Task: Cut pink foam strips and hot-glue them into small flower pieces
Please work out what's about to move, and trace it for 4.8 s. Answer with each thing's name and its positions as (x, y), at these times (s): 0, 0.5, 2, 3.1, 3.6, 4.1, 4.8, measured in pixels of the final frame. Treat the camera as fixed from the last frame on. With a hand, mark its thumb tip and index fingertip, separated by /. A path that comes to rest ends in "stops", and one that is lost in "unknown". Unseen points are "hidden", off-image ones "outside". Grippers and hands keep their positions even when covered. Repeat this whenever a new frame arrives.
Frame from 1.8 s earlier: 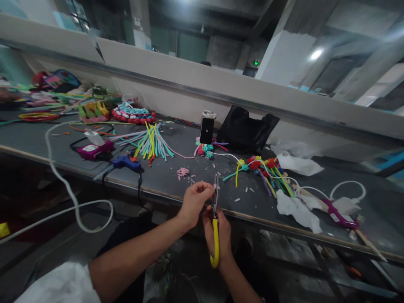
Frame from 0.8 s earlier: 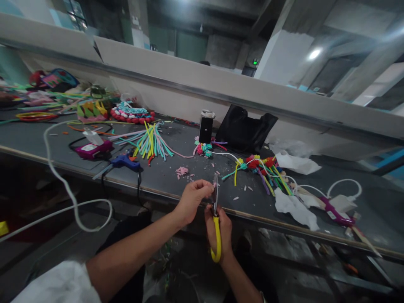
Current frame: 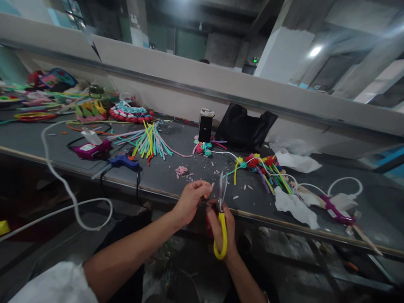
scissors with yellow and red handles: (221, 215) (213, 218) (220, 216) (232, 211) (229, 213) (216, 218) (212, 219)
small pink foam piece: (212, 186) (210, 183) (211, 189) hidden (215, 204) (211, 186) (210, 185)
left hand: (212, 190)/(211, 193) (210, 186)/(209, 189) (212, 191)/(209, 195) (216, 203)/(215, 205) (216, 207)/(215, 210) (211, 190)/(208, 192) (210, 188)/(206, 192)
right hand: (209, 208)/(208, 204) (204, 210)/(202, 207) (211, 206)/(209, 209) (222, 202)/(219, 205) (218, 204)/(216, 204) (204, 211)/(204, 209) (203, 211)/(201, 209)

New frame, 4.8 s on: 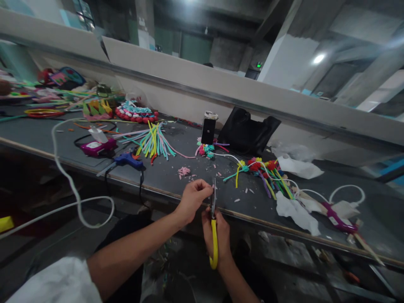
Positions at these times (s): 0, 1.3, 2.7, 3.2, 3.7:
scissors with yellow and red handles: (213, 221) (222, 218) (219, 219) (232, 215) (233, 214)
small pink foam piece: (213, 187) (214, 187) (210, 184) (215, 196) (220, 208)
left hand: (213, 190)/(209, 193) (214, 191)/(209, 195) (210, 187)/(207, 191) (216, 205)/(217, 209) (219, 208)/(218, 211)
right hand: (205, 213)/(203, 210) (213, 209)/(211, 208) (210, 210)/(209, 214) (223, 204)/(219, 208) (225, 205)/(221, 208)

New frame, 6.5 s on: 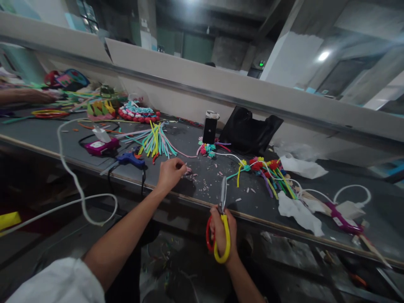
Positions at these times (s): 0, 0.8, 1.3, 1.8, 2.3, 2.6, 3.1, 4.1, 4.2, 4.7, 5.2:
scissors with yellow and red handles: (222, 216) (230, 212) (229, 209) (233, 210) (232, 212) (233, 213) (212, 217) (212, 218) (212, 218) (232, 213) (234, 212)
small pink foam piece: (216, 166) hidden hidden hidden (220, 203) (220, 202) (212, 182) (212, 182) (212, 183) (217, 192) (218, 199)
left hand: (185, 166)/(184, 169) (213, 163)/(217, 162) (220, 166)/(222, 167) (221, 201)/(220, 205) (223, 205)/(219, 205) (220, 203)/(218, 205) (212, 185)/(210, 188) (213, 186)/(209, 190) (212, 186)/(209, 190) (215, 194)/(213, 198) (219, 209)/(219, 210)
right hand: (214, 208)/(211, 211) (222, 202)/(218, 205) (222, 200)/(218, 202) (225, 200)/(221, 201) (224, 201)/(221, 202) (225, 203)/(222, 203) (205, 210)/(202, 206) (207, 211)/(202, 210) (206, 211)/(202, 210) (223, 204)/(221, 205) (224, 203)/(221, 207)

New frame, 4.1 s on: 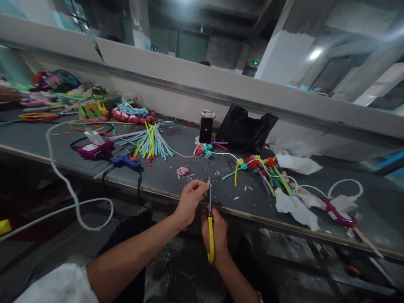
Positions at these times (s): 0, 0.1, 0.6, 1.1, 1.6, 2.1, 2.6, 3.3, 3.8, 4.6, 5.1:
scissors with yellow and red handles: (210, 218) (210, 218) (230, 212) (232, 212) (230, 213) (229, 213) (212, 219) stops
small pink foam piece: (209, 182) (209, 183) (214, 192) (215, 199) (216, 206) (217, 200) (209, 185) (209, 184) (209, 185) stops
left hand: (210, 186)/(206, 190) (210, 186)/(207, 190) (213, 194)/(211, 198) (217, 208)/(218, 210) (218, 205)/(215, 209) (216, 203)/(214, 204) (210, 186)/(207, 192) (211, 186)/(206, 191) (211, 186)/(207, 192) (213, 189)/(208, 195) (213, 191)/(208, 196)
right hand: (205, 211)/(201, 211) (204, 211)/(201, 210) (221, 203)/(219, 205) (222, 203)/(219, 206) (220, 204)/(218, 206) (219, 204)/(217, 205) (202, 213)/(200, 210) (206, 213)/(203, 216) (205, 213)/(202, 213) (204, 212)/(202, 208) (205, 212)/(203, 213)

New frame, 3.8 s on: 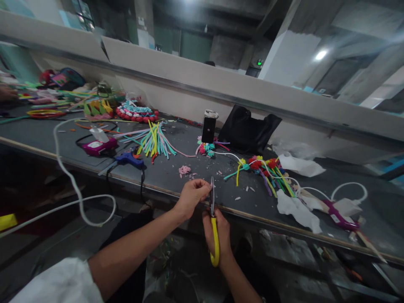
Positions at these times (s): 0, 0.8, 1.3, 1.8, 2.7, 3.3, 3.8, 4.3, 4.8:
scissors with yellow and red handles: (213, 219) (214, 217) (216, 218) (224, 215) (232, 211) stops
small pink foam piece: (211, 184) (214, 186) (213, 187) (187, 169) hidden hidden hidden hidden hidden
small pink foam piece: (220, 173) (220, 173) (220, 173) (220, 173) hidden hidden hidden hidden (223, 203)
left hand: (213, 186)/(209, 191) (215, 188)/(210, 194) (215, 190)/(210, 195) (185, 168)/(184, 170) (220, 171)/(221, 171) (222, 182)/(222, 182) (216, 201)/(217, 202) (217, 204)/(218, 206) (220, 206)/(219, 208)
right hand: (206, 212)/(203, 212) (206, 211)/(203, 207) (206, 211)/(204, 212) (215, 206)/(212, 208) (225, 201)/(222, 203) (227, 200)/(224, 202) (223, 201)/(221, 202) (223, 201)/(221, 203) (226, 199)/(224, 204)

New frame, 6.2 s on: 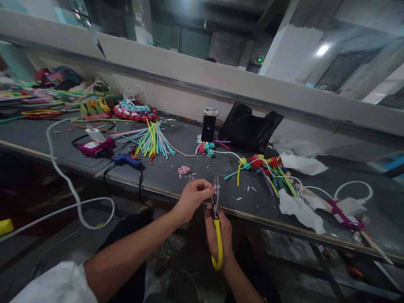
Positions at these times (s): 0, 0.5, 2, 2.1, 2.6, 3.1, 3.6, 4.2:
scissors with yellow and red handles: (216, 221) (222, 217) (233, 213) (234, 213) (232, 214) (212, 220) stops
small pink foam piece: (215, 187) (214, 189) hidden (217, 199) (218, 204) (210, 183) stops
left hand: (215, 191)/(212, 194) (214, 192)/(211, 194) (215, 201)/(215, 205) (215, 200)/(216, 202) (220, 207)/(217, 207) (209, 186)/(209, 188) stops
right hand: (207, 211)/(204, 208) (212, 207)/(210, 208) (225, 203)/(221, 204) (225, 204)/(222, 203) (222, 204)/(219, 205) (204, 212)/(202, 211) stops

